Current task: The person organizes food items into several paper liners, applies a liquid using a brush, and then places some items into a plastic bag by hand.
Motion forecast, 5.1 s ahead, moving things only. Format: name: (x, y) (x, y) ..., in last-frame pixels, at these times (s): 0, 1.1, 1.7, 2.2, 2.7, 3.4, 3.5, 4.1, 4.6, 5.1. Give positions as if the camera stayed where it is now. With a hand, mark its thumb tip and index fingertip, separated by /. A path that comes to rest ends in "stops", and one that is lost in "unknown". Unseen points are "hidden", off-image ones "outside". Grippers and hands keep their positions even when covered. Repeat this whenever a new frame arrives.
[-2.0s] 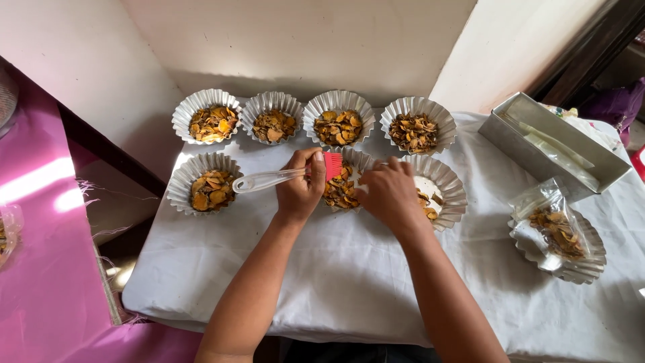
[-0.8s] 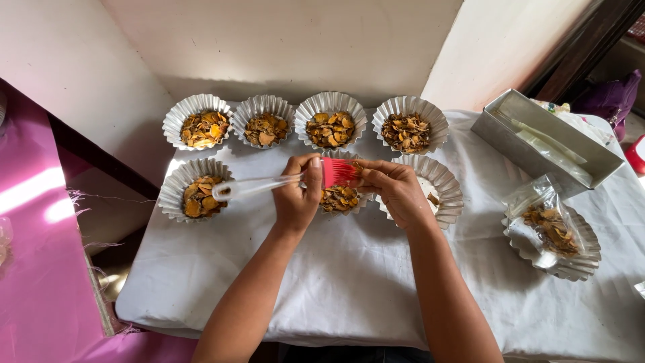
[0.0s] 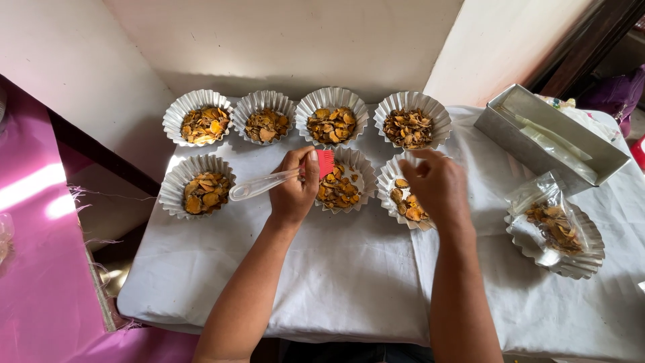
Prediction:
red silicone brush with clear handle: (284, 176) (279, 200) (305, 194) (285, 187) (277, 185) (268, 179) (265, 177) (274, 177) (282, 177) (274, 176)
left hand: (313, 155)/(313, 149) (311, 172)/(315, 163) (333, 171)/(335, 167) (315, 161)/(316, 155) (305, 157)/(305, 150) (300, 156)/(303, 149) (298, 153)/(301, 147) (312, 159)/(317, 155) (313, 159)/(316, 154) (306, 154)/(308, 149)
right hand: (401, 167)/(407, 157) (358, 170)/(362, 171) (359, 171)/(362, 169) (418, 184)/(421, 185) (323, 199)/(327, 181) (353, 168)/(356, 160) (361, 166)/(362, 156) (351, 173)/(351, 160) (354, 175)/(353, 162) (402, 175)/(404, 172)

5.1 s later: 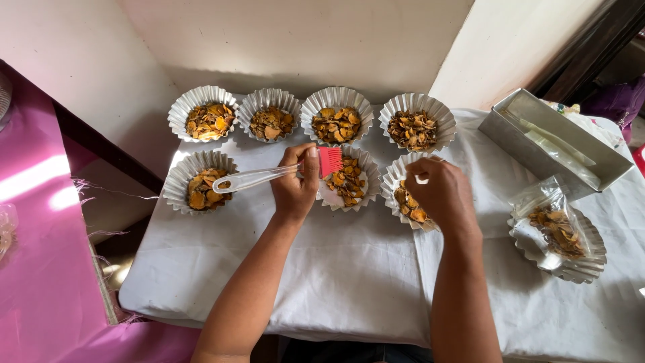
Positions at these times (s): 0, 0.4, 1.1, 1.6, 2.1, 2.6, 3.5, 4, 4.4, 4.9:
red silicone brush with clear handle: (279, 172) (274, 170) (289, 192) (288, 181) (286, 179) (286, 180) (288, 171) (290, 169) (286, 174) (282, 174)
left hand: (312, 151)/(315, 146) (309, 150)/(310, 145) (329, 168)/(331, 161) (320, 158)/(320, 151) (317, 155)/(316, 150) (318, 155)/(316, 149) (322, 159)/(325, 159) (323, 157)/(326, 157) (317, 155)/(318, 152) (311, 150)/(311, 146)
right hand: (407, 174)/(409, 171) (352, 186)/(354, 185) (357, 170)/(358, 164) (389, 164)/(386, 158) (349, 196)/(355, 191) (351, 197)/(353, 192) (360, 164)/(362, 164) (413, 173)/(414, 172) (383, 177)/(378, 176) (340, 186)/(346, 187)

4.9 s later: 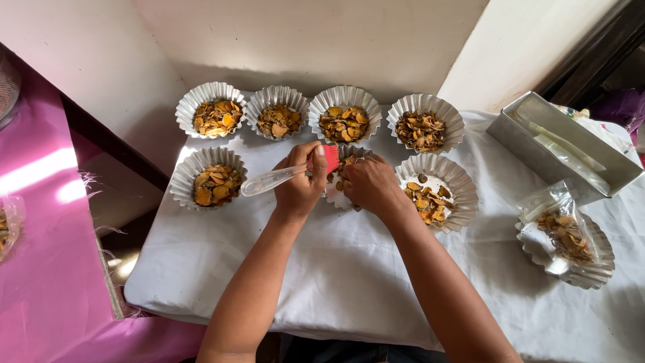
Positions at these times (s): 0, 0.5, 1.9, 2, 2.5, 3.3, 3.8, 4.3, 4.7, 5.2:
red silicone brush with clear handle: (291, 172) (284, 175) (285, 182) (283, 182) (284, 181) (305, 172) (294, 170) (294, 169) (295, 167) (298, 165)
dried orange-brown slice: hidden hidden hidden hidden hidden (373, 154) (447, 160) hidden hidden hidden
left hand: (321, 149)/(321, 145) (315, 149)/(316, 144) (317, 154)/(318, 147) (315, 154)/(315, 146) (317, 152)/(318, 147) (335, 157)/(338, 155) (324, 149)/(325, 146) (324, 147)/(324, 143) (325, 148)/(324, 145) (328, 150)/(328, 148)
right hand: (347, 185)/(353, 187) (360, 169)/(355, 162) (414, 169)/(423, 173) (394, 169)/(397, 164) (348, 182)/(353, 173) (364, 160)/(364, 161) (440, 171)/(444, 166) (380, 168)/(375, 165) (354, 184)/(353, 179) (360, 189)/(358, 181)

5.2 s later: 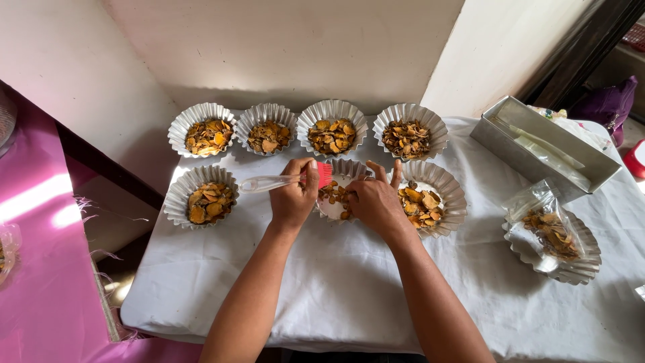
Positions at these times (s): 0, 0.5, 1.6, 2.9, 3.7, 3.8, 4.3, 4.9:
red silicone brush with clear handle: (286, 180) (285, 203) (285, 187) (273, 186) (277, 192) (280, 188) (272, 186) (270, 181)
left hand: (314, 164)/(314, 162) (318, 178)/(320, 172) (314, 167)/(313, 163) (304, 163)/(307, 160) (314, 173)/(319, 170) (313, 170)/(317, 167) (305, 164)/(307, 161) (302, 160)/(305, 159)
right hand: (351, 200)/(348, 193) (352, 174)/(355, 169) (395, 181)/(400, 174) (351, 184)/(348, 175) (352, 182)/(353, 167) (358, 181)/(359, 171) (387, 191)/(391, 182) (353, 199)/(351, 189)

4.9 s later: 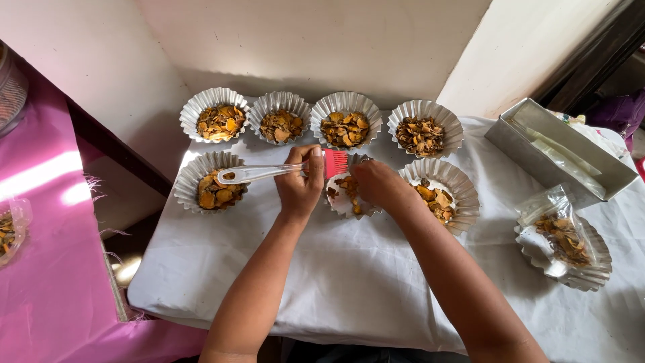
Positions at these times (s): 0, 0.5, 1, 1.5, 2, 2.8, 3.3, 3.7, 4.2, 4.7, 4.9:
red silicone brush with clear handle: (283, 169) (278, 170) (280, 178) (285, 168) (282, 170) (274, 168) (274, 168) (275, 168) (274, 171) (290, 180) (299, 184)
left hand: (316, 150)/(319, 149) (314, 153)/(319, 152) (316, 160)/(322, 158) (322, 155)/(325, 155) (317, 152)/(320, 151) (307, 148)/(310, 147) (307, 148)/(311, 148) (308, 148)/(312, 149) (308, 150)/(313, 150) (323, 161)/(325, 156) (338, 165)/(339, 159)
right hand: (361, 192)/(360, 182) (371, 173)/(370, 166) (373, 172)/(371, 167) (430, 188)/(429, 184) (405, 180)/(400, 165) (356, 185)/(357, 189) (358, 197)/(360, 191) (357, 195)/(355, 192) (361, 178)/(362, 171) (368, 165)/(369, 161) (368, 164)/(369, 159)

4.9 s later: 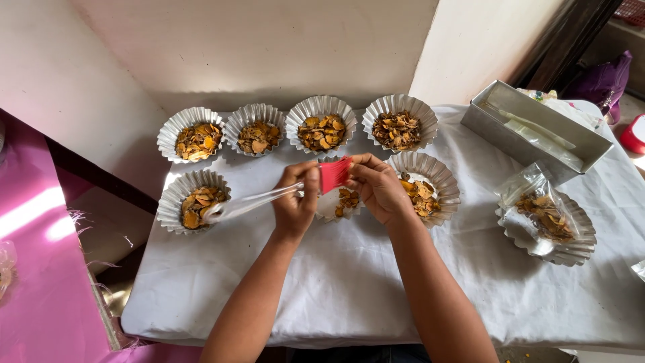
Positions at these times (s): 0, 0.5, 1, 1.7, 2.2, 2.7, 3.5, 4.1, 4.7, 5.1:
red silicone brush with clear handle: (278, 194) (281, 188) (296, 176) (307, 181) (297, 176) (258, 172) (257, 170) (246, 174) (269, 178) (273, 169)
left hand: (314, 171)/(316, 164) (313, 169)/(313, 164) (332, 179)/(331, 181) (337, 179)/(331, 172) (325, 178)/(323, 176) (289, 152)/(290, 148) (291, 152)/(289, 149) (277, 153)/(284, 150) (303, 162)/(309, 160) (301, 156)/(305, 156)
right hand: (348, 165)/(349, 160) (404, 166)/(405, 162) (384, 171)/(388, 170) (360, 178)/(365, 179) (363, 188)/(364, 183) (339, 182)/(337, 175) (325, 184)/(326, 181) (350, 158)/(351, 154) (350, 165)/(350, 161) (406, 179)/(407, 177)

